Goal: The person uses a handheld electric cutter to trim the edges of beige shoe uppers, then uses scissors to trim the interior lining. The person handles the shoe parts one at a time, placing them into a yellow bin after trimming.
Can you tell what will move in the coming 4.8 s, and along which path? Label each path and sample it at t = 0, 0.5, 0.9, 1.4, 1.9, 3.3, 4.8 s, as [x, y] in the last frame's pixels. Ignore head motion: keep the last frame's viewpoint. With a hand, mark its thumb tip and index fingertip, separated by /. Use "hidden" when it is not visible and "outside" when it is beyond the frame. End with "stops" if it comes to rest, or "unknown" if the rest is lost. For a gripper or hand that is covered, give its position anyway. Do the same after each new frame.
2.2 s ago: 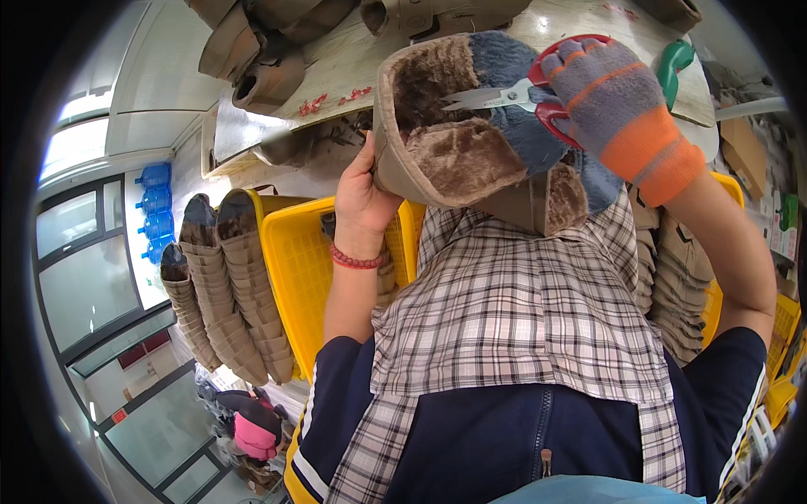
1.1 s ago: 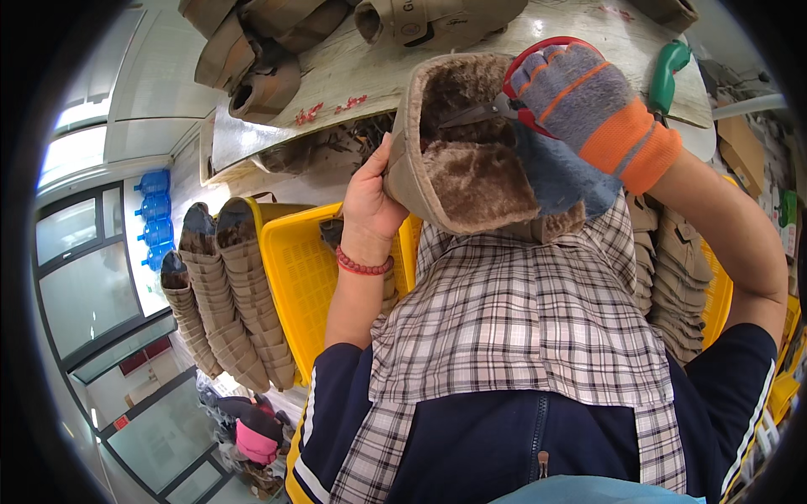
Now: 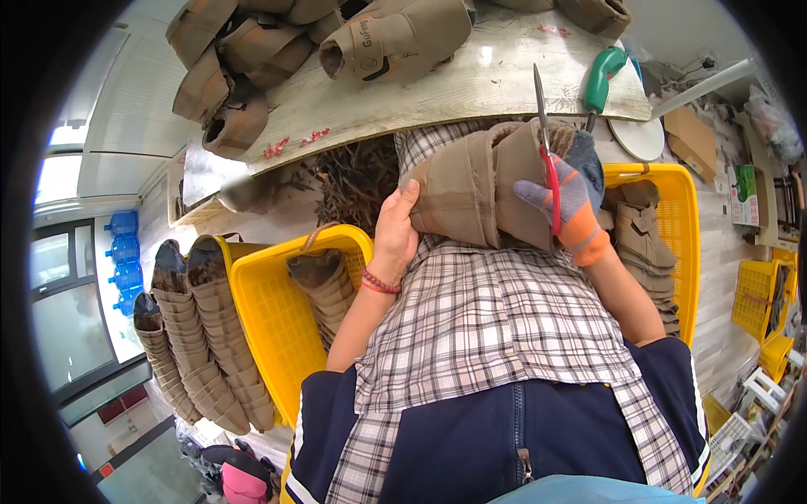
red-handled scissors: [547, 157] [544, 182] [586, 179] [565, 127] [459, 115] [455, 144] [645, 184]
nested stack of beige shoe uppers: [460, 189] [482, 194] [481, 192] [502, 209] stops
beige fur-lined shoe upper: [393, 40] [393, 40] [397, 32] [380, 110] [397, 144] [407, 152] [617, 199]
left hand: [407, 177]/[430, 174] [378, 164]/[381, 163] [352, 75]/[344, 59] [278, 129]/[308, 122] [314, 152]/[330, 143] [321, 150]/[338, 149] [376, 187]/[394, 187]
right hand: [519, 187]/[526, 160] [530, 196]/[522, 186] [578, 186]/[562, 177] [564, 161]/[575, 117] [488, 116]/[488, 84] [473, 166]/[489, 126] [602, 186]/[621, 165]

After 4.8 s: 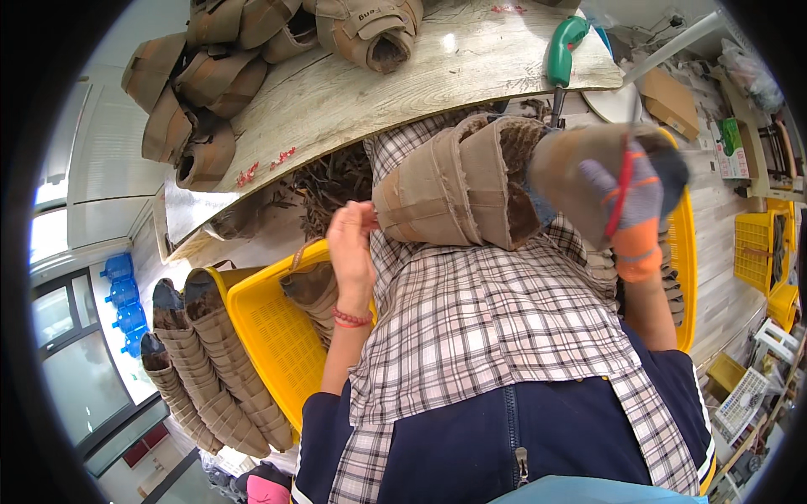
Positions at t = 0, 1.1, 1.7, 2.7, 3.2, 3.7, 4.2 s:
red-handled scissors: [627, 157] [575, 165] [504, 85] [405, 136] [398, 135] [491, 40] [637, 155]
nested stack of beige shoe uppers: [456, 186] [457, 194] [472, 219] stops
beige fur-lined shoe upper: [599, 176] [524, 188] [529, 214] stops
beige fur-lined shoe upper: [372, 28] outside [354, 112] [360, 135] [363, 145] [378, 119] [617, 155]
left hand: [348, 200]/[367, 196] [365, 61]/[373, 54] [270, 179]/[285, 154] unknown
right hand: [581, 165]/[599, 140] [562, 173]/[545, 167] [523, 120]/[526, 71] [457, 121]/[439, 97] [450, 131]/[425, 85] [461, 82]/[470, 57] [596, 166]/[605, 129]

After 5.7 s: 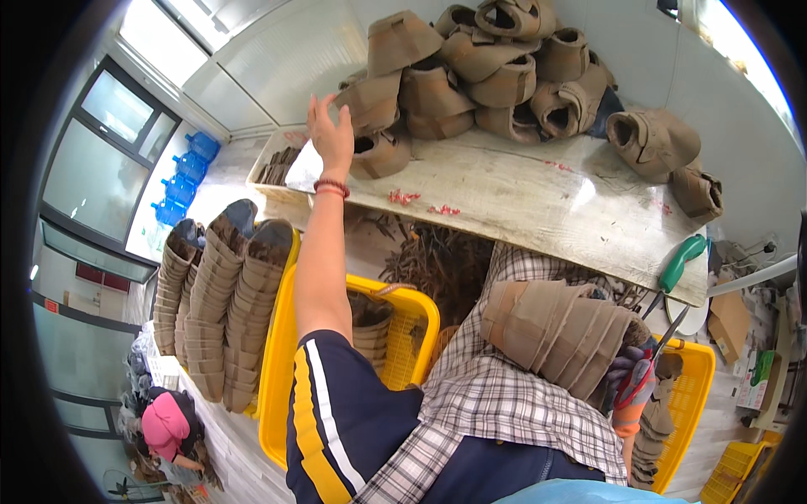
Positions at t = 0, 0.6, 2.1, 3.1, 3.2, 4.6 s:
red-handled scissors: [653, 353] [688, 350] [571, 274] [741, 358] [747, 371] [654, 371]
nested stack of beige shoe uppers: [561, 334] [581, 363] [581, 363] [581, 363] [581, 363] [563, 334]
beige fur-lined shoe upper: [612, 353] [613, 384] [613, 384] [613, 384] [613, 384] hidden
beige fur-lined shoe upper: [403, 42] [356, 5] [536, 268] [695, 329] [703, 336] [623, 368]
left hand: [351, 108]/[333, 91] [298, 26]/[300, 17] [460, 260]/[477, 249] [642, 339]/[662, 304] [649, 349]/[671, 314] [508, 50]/[495, 24]
right hand: [646, 360]/[636, 347] [672, 362]/[672, 338] [594, 285]/[608, 271] [705, 349]/[715, 310] [714, 359]/[725, 317] [644, 382]/[630, 369]

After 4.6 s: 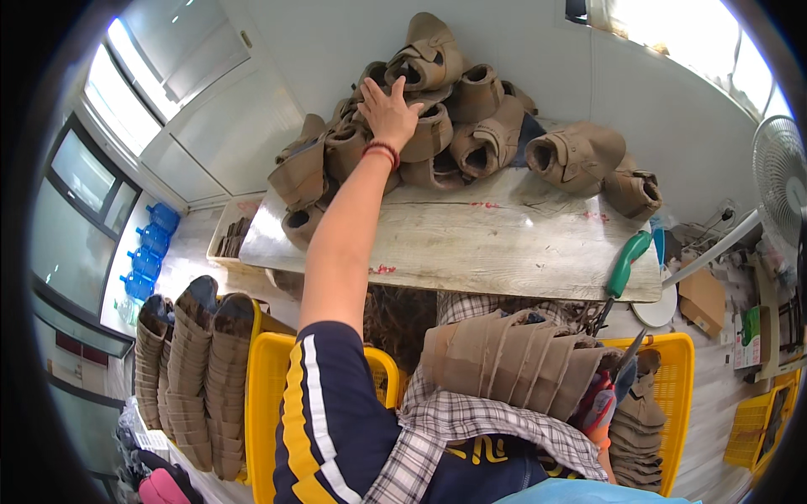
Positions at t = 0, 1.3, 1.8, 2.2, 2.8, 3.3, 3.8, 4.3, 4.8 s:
red-handled scissors: [615, 375] [587, 289] [492, 302] [488, 303] [564, 288] [644, 399] [607, 375] [617, 391] [636, 394]
nested stack of beige shoe uppers: [511, 363] [517, 385] [517, 385] [517, 385] [517, 385] [516, 355] [497, 364] [516, 362] [543, 396]
beige fur-lined shoe upper: [580, 381] [575, 402] [575, 402] [575, 402] [575, 402] hidden hidden hidden hidden
beige fur-lined shoe upper: [426, 53] [457, 253] [463, 296] [467, 299] [552, 306] [613, 409] [581, 383] [593, 386] [590, 407]
beige fur-lined shoe upper: [400, 112] [400, 112] [400, 112] [400, 112] [400, 112] [400, 112] [400, 112] [400, 110] [380, 86]
left hand: [417, 104]/[402, 81] [375, 262]/[397, 249] [390, 305]/[408, 288] [391, 306]/[408, 287] [483, 301]/[502, 274] [556, 401]/[576, 389] [549, 360]/[565, 352] [377, 123]/[357, 111] [301, 81]/[315, 78]
right hand: [607, 388]/[591, 379] [593, 311]/[603, 284] [519, 310]/[521, 281] [527, 307]/[530, 293] [540, 320]/[557, 291] [612, 402]/[632, 383] [581, 377]/[579, 368] [597, 406]/[601, 392] [634, 405]/[621, 390]

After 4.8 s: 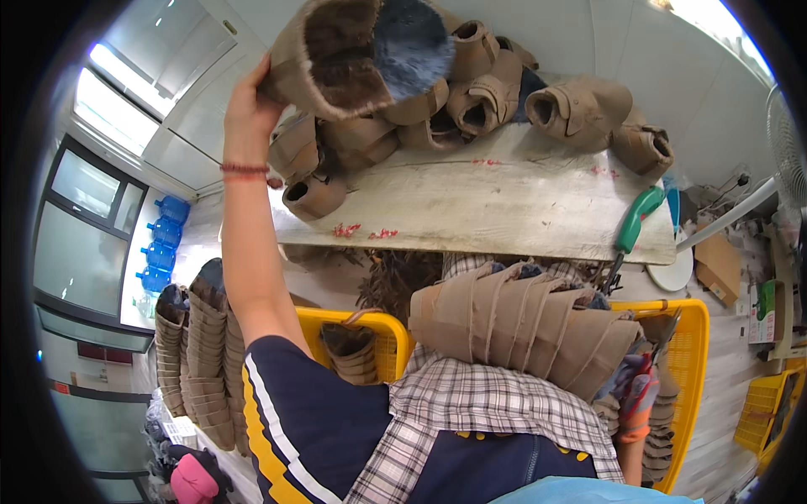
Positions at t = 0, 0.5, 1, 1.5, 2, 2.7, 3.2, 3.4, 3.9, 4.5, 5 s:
red-handled scissors: [649, 365] [609, 302] [517, 281] [540, 265] [532, 251] [643, 306] [644, 374] [639, 363] [669, 277] [601, 191] [644, 246]
nested stack of beige shoe uppers: [523, 328] [523, 328] [523, 328] [523, 328] [523, 328] [523, 328] [546, 338] [520, 331] [510, 267] [478, 191] [482, 189]
beige fur-lined shoe upper: [359, 53] [507, 282] [491, 287] [497, 284] [503, 284] [622, 292] [609, 372] [603, 368] [619, 303] [566, 194] [576, 193]
beige fur-lined shoe upper: [295, 149] [295, 149] [295, 149] [295, 149] [295, 149] [295, 149] [295, 149] [295, 149] [295, 149] [295, 149] [273, 143]
left hand: [277, 61]/[293, 56] [413, 242]/[438, 242] [414, 251]/[438, 249] [417, 248]/[439, 246] [421, 247]/[443, 245] [567, 244]/[587, 235] [507, 281]/[509, 263] [409, 296]/[410, 290] [377, 289]/[392, 240] [330, 192]/[334, 197] [266, 187]/[271, 175]
right hand: [646, 377]/[634, 359] [615, 326]/[627, 295] [543, 291]/[555, 277] [564, 276]/[571, 246] [563, 259]/[563, 227] [606, 308]/[633, 261] [613, 380]/[622, 361] [609, 376]/[611, 356] [621, 310]/[614, 248] [599, 204]/[584, 196] [644, 256]/[622, 240]

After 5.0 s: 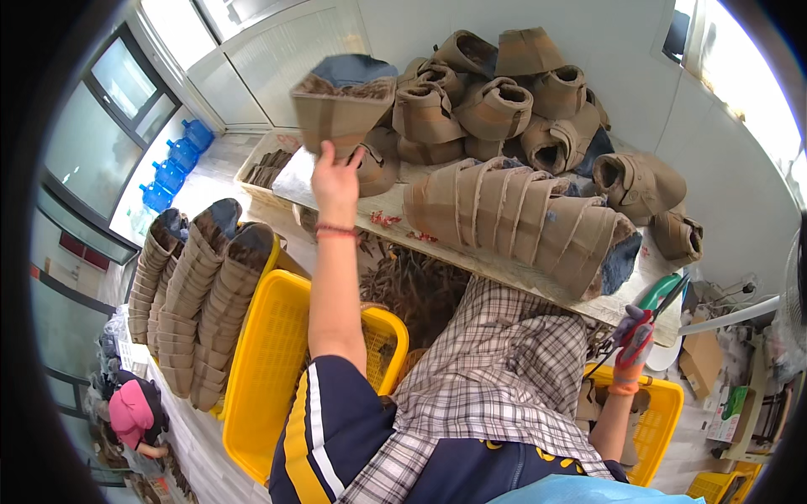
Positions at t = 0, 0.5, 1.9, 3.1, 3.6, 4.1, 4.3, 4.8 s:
red-handled scissors: [649, 318] [565, 345] [492, 350] [638, 263] [651, 339] [566, 350] [523, 346] [515, 344]
nested stack of beige shoe uppers: [520, 220] [520, 220] [520, 220] [523, 233] [538, 261] stops
beige fur-lined shoe upper: [343, 103] [471, 326] [467, 356] [613, 269] [632, 285] stops
beige fur-lined shoe upper: [376, 168] [376, 168] [376, 168] [376, 168] [337, 162] [430, 280] [473, 320] [479, 330]
left hand: [320, 145]/[327, 135] [391, 302]/[412, 292] [405, 321]/[422, 317] [506, 196]/[501, 170] [322, 163]/[310, 156] [317, 273]/[339, 261] [383, 303]/[403, 293] [407, 308]/[428, 300]
right hand: [648, 326]/[630, 308] [568, 366]/[581, 341] [516, 364]/[519, 345] [616, 259]/[627, 246] [648, 343]/[636, 324] [563, 374]/[580, 345] [543, 367]/[557, 342] [534, 358]/[554, 346]

